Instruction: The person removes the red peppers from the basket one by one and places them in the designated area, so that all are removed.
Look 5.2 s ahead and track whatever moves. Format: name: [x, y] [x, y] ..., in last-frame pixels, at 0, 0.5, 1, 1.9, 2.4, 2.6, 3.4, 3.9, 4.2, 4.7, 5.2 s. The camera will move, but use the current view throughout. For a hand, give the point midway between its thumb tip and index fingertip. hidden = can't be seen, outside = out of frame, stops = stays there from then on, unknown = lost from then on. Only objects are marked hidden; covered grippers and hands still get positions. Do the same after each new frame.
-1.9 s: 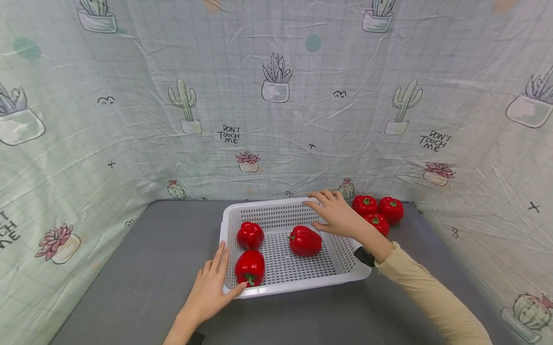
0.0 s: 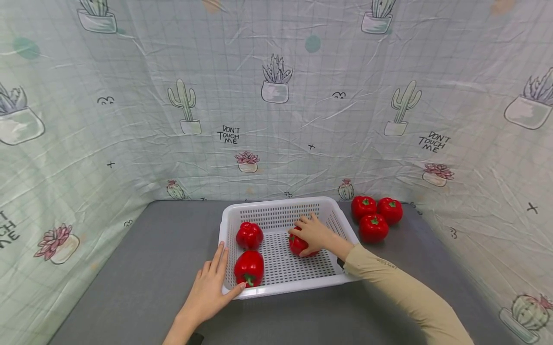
red bell pepper: [302, 244] [301, 244] [296, 240] [300, 231] [314, 230] [320, 229] [346, 226] [367, 226] [379, 228] [401, 226] [409, 224]
right hand: [293, 244] [293, 244] [291, 242] [294, 238] [309, 237] [315, 235] [342, 229] [366, 229] [379, 230] [403, 226] [412, 223]

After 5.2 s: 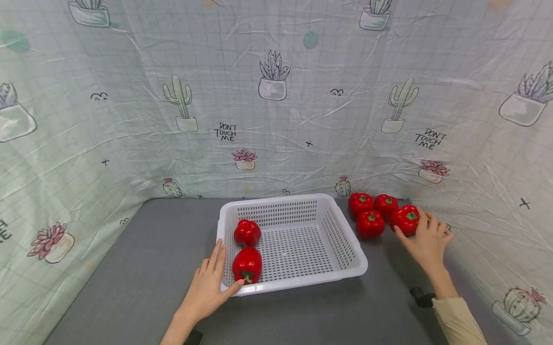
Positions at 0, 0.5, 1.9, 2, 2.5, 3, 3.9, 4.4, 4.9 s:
red bell pepper: [405, 220] [402, 220] [398, 227] stops
right hand: [408, 220] [403, 218] [399, 229] [398, 228] [393, 225] [394, 225] [380, 215] [351, 206] [312, 202]

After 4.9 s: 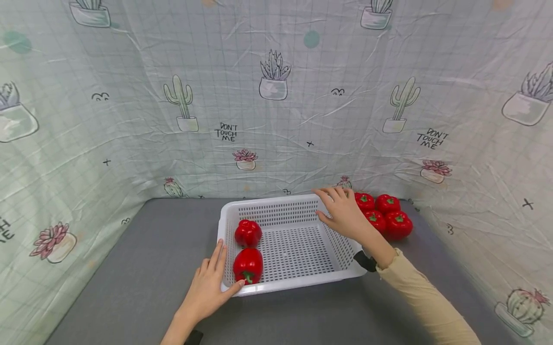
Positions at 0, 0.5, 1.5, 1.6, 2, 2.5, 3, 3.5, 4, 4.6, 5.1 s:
red bell pepper: [248, 233] [248, 233] [248, 233] [248, 233] [247, 234] [251, 234] [256, 238] [258, 240] [263, 240] [272, 239] [276, 236]
right hand: [313, 203] [277, 205] [253, 223] [251, 225] [246, 231] [249, 234] [256, 238] [257, 241] [259, 242] [268, 241] [271, 242]

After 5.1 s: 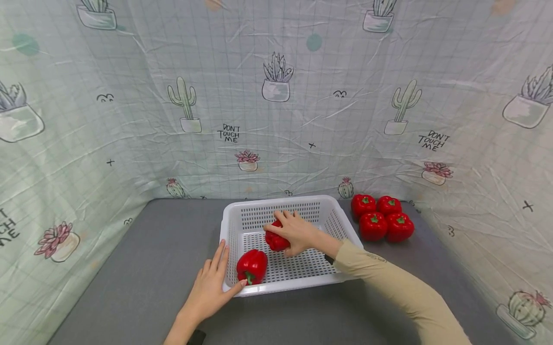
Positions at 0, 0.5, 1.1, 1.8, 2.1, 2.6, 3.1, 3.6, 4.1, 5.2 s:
red bell pepper: [278, 237] [292, 233] [313, 233] [342, 235] [351, 236] [366, 236] [377, 235] [384, 235] [381, 241] [377, 246]
right hand: [273, 242] [288, 237] [312, 238] [339, 238] [348, 238] [361, 234] [374, 231] [382, 232] [381, 238] [376, 246]

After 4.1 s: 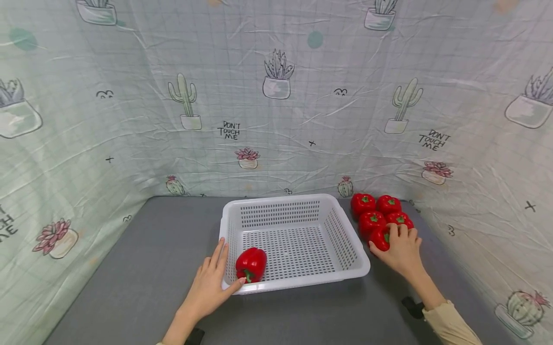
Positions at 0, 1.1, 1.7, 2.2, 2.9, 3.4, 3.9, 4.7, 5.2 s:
right hand: [381, 237] [376, 245] [374, 247] [375, 247] [365, 231] [336, 233] [306, 242] [269, 257] [255, 263]

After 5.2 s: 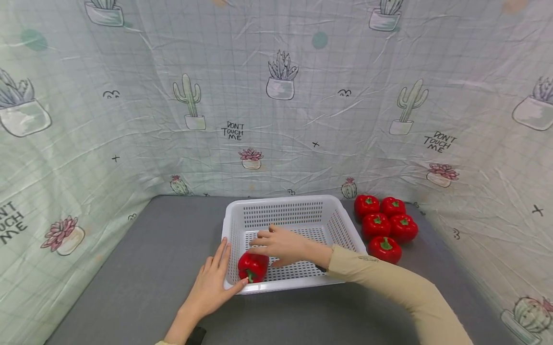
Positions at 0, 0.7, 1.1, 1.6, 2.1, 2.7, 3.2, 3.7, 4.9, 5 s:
red bell pepper: [253, 266] [253, 268] [264, 267] [270, 264] [274, 261] [282, 251] [296, 247] [315, 244] [357, 248] [362, 249]
right hand: [257, 263] [252, 272] [258, 271] [263, 271] [269, 266] [278, 255] [291, 251] [310, 250] [355, 251] [360, 250]

